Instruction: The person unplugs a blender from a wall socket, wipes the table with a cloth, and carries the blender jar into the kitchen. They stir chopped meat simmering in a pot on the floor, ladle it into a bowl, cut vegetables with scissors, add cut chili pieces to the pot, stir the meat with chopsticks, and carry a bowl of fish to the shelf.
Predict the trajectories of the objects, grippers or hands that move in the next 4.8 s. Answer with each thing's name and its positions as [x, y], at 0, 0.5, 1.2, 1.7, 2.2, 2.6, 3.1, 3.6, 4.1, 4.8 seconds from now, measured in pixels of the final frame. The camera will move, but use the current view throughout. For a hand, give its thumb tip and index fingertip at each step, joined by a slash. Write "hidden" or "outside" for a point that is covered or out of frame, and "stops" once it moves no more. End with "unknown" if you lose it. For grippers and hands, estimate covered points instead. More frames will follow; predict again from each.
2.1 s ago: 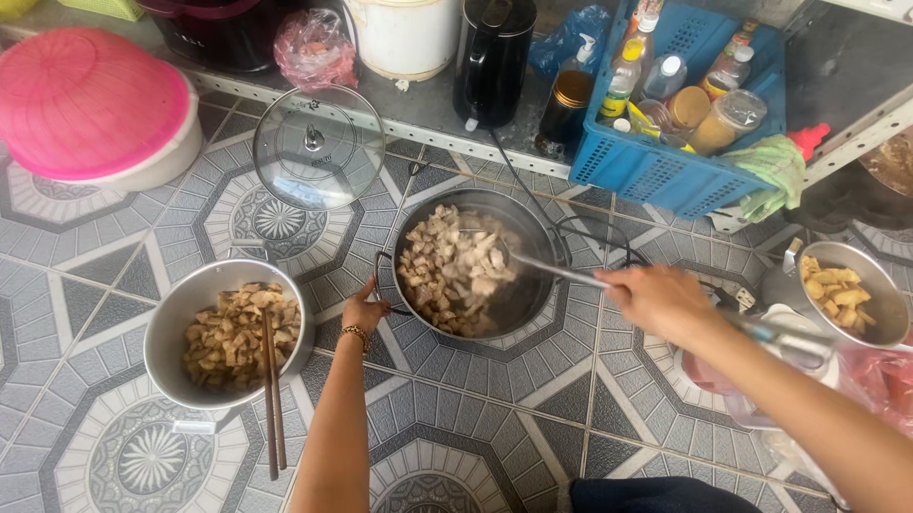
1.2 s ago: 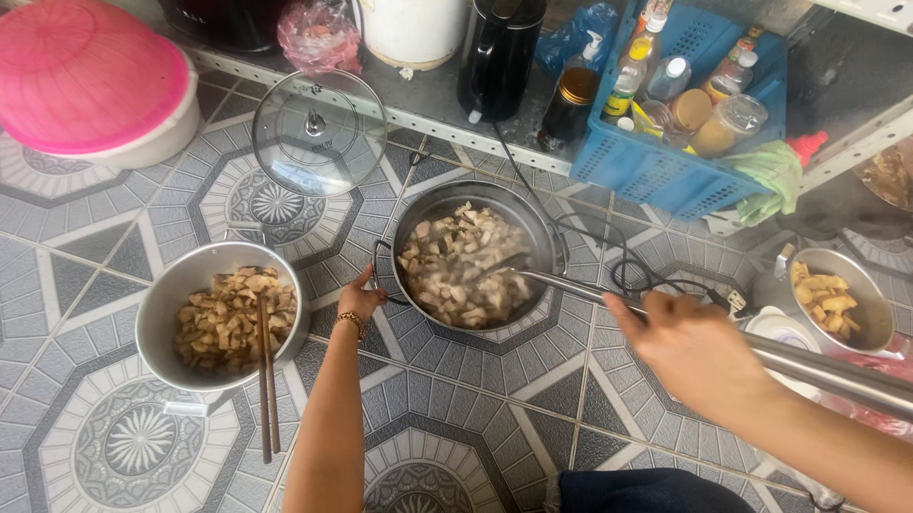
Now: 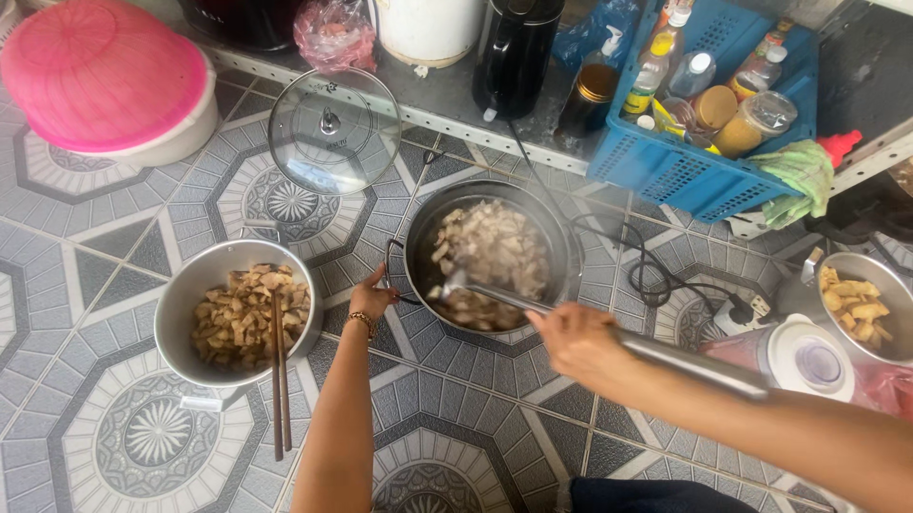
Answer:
long steel ladle: [571, 321] [559, 225] [675, 307] [564, 335] [591, 310] [647, 253] [640, 342] [639, 310] [566, 274] [588, 238]
right hand: [568, 327]/[530, 303] [550, 230]/[529, 208] [634, 312]/[624, 313] [551, 321]/[545, 312] [596, 316]/[590, 300] [642, 271]/[616, 228] [640, 346]/[599, 299] [628, 317]/[596, 277] [548, 265]/[538, 230] [559, 236]/[541, 210]

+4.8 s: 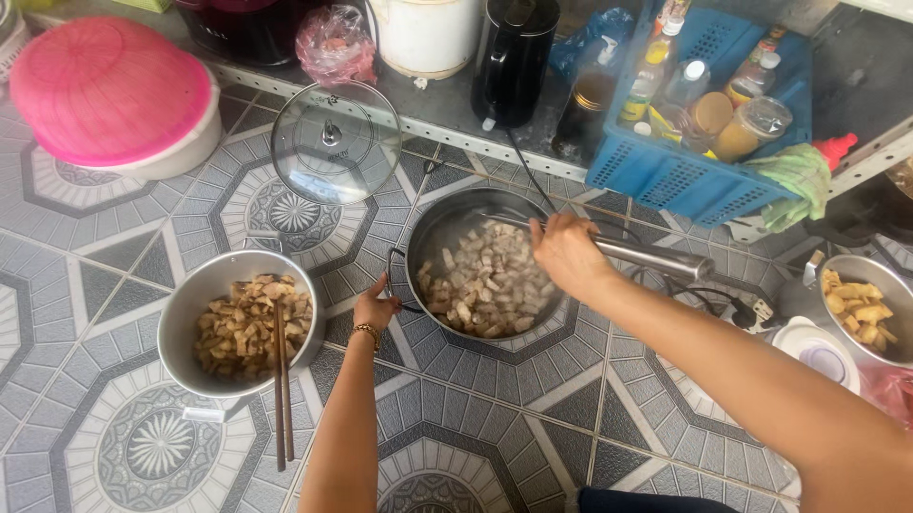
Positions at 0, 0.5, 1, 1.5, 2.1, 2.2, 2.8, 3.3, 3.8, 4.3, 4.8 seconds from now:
long steel ladle: [585, 244] [687, 300] [569, 317] [680, 323] [661, 308] [663, 282] [697, 326] [644, 306] [544, 285] [519, 260] hidden
aluminium pot of cooked meat: [240, 323] [240, 323] [240, 323] [240, 323] [240, 323] [240, 323] [240, 323] [240, 323] [240, 323] [240, 323] [223, 297]
pair of wooden chopsticks: [282, 386] [282, 386] [282, 386] [282, 386] [282, 386] [282, 386] [282, 386] [282, 386] [282, 386] [282, 386] [290, 339]
left hand: [403, 293]/[389, 264] [404, 295]/[390, 266] [409, 298]/[390, 266] [407, 296]/[393, 266] [407, 297]/[391, 269] [406, 298]/[391, 268] [404, 290]/[388, 265] [383, 308]/[372, 285] [237, 357]/[241, 341] [201, 418]/[187, 400] [226, 343]/[240, 353]
right hand: [555, 242]/[537, 216] [647, 304]/[653, 311] [563, 317]/[558, 311] [665, 335]/[626, 284] [652, 315]/[619, 273] [633, 287]/[605, 247] [711, 361]/[654, 306] [649, 336]/[615, 293] [562, 310]/[548, 275] [514, 311]/[501, 292] [396, 317]/[376, 308]

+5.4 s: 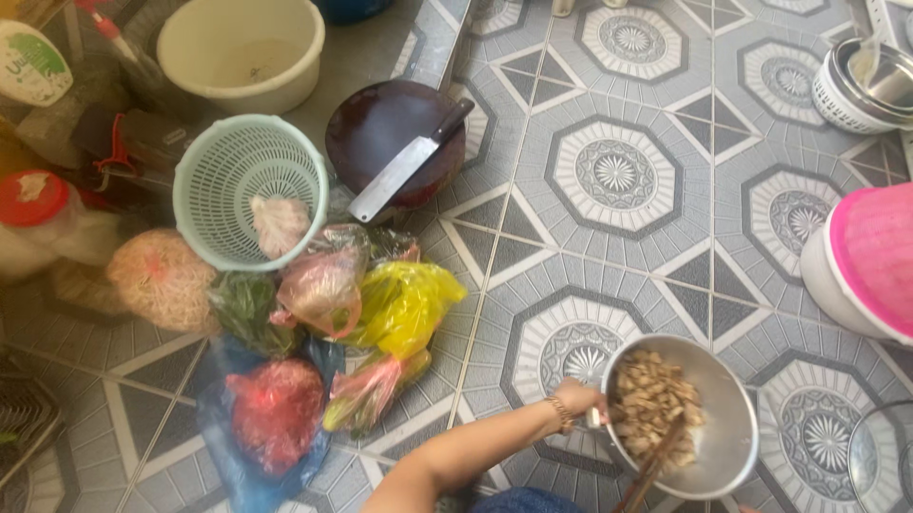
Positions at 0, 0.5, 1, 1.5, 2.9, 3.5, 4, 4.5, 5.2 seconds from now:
aluminium pot of cooked meat: [679, 416] [548, 284] [526, 267] [458, 239] stops
pair of wooden chopsticks: [653, 466] [538, 348] [534, 320] [494, 270] [494, 270] [494, 270] [494, 270] [494, 270] hidden
blue-handled scissors: hidden hidden hidden hidden hidden outside outside [631, 38] outside
left hand: [607, 407]/[591, 402] [500, 326]/[504, 331] [495, 327]/[497, 329] [465, 324]/[464, 324] outside outside outside [638, 84]/[651, 66] outside
right hand: [714, 488]/[712, 463] [631, 395]/[621, 374] [619, 384]/[603, 363] [574, 336]/[562, 318] [353, 290]/[344, 288] [342, 262]/[333, 261] [354, 192]/[343, 204] [605, 73]/[573, 115] outside

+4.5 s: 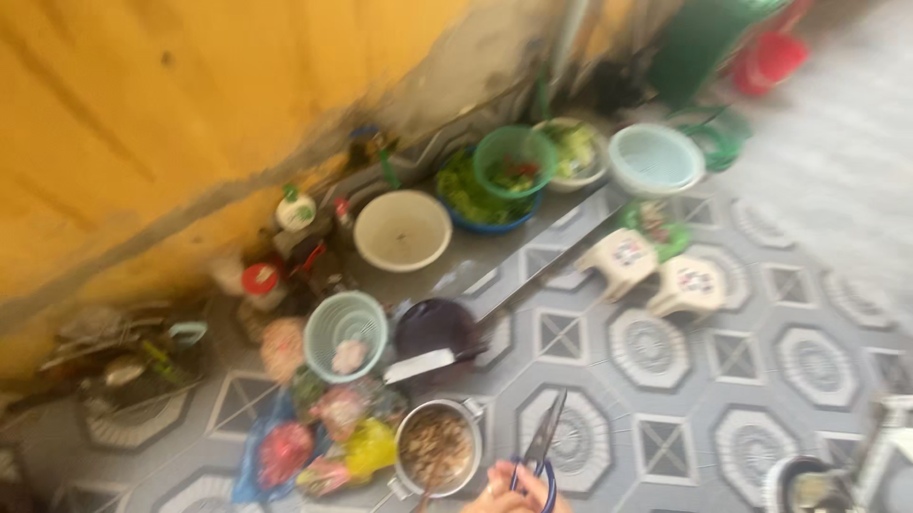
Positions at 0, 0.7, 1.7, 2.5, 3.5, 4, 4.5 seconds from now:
blue-handled scissors: [541, 449] [671, 296] [634, 114] [564, 150] [559, 140] [557, 143] [512, 157]
red chili peppers: hidden hidden hidden [505, 182] [498, 194] [511, 174] [407, 226]
left hand: [518, 484]/[534, 476] [523, 314]/[522, 302] [522, 190]/[515, 187] [510, 200]/[499, 201] [504, 197]/[495, 202] [510, 179]/[511, 184] [395, 233]/[397, 231]
right hand: [515, 459]/[496, 460] [678, 307]/[644, 317] [628, 134]/[630, 137] [553, 164]/[558, 164] [543, 151]/[547, 153] [542, 155]/[546, 156] [505, 174]/[509, 173]

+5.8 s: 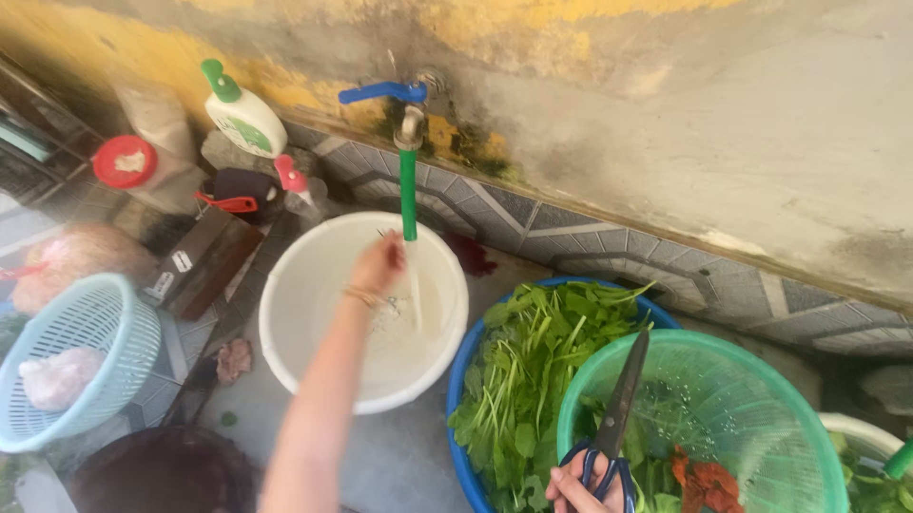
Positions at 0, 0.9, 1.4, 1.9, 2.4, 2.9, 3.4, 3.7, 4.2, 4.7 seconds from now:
blue-handled scissors: [611, 435] [587, 429] [566, 481] outside outside outside outside outside outside outside
red chili peppers: [392, 255] hidden hidden [649, 470] [662, 507] outside outside outside outside outside
left hand: [391, 229]/[403, 234] [374, 186]/[366, 185] [353, 101]/[352, 105] [658, 475]/[667, 460] outside [661, 509]/outside [676, 503]/outside [672, 507]/[698, 506] [682, 511]/[698, 485] [669, 506]/outside
right hand: [557, 471]/[575, 475] [539, 475]/[555, 475] outside outside outside outside outside outside outside outside

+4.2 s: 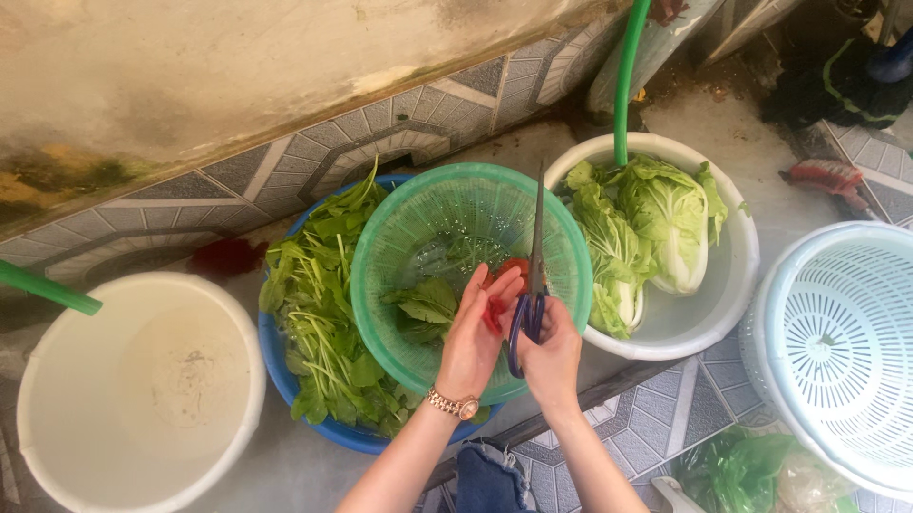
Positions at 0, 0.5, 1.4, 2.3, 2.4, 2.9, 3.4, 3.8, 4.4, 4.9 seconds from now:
blue-handled scissors: [535, 278] [543, 280] [545, 378] [537, 303] [489, 260] [226, 383] outside outside outside outside
red chili peppers: [494, 313] [490, 305] [487, 298] [440, 276] [372, 272] outside outside outside outside outside
left hand: [478, 292]/[488, 262] [470, 297]/[504, 282] [481, 296]/[491, 295] [427, 276]/[445, 274] [356, 278]/[375, 269] outside outside outside outside outside
right hand: [505, 319]/[521, 305] [503, 322]/[518, 307] [530, 440]/[543, 384] [551, 335]/[518, 323] [512, 292]/[473, 288] [267, 393]/[252, 389] outside outside outside outside

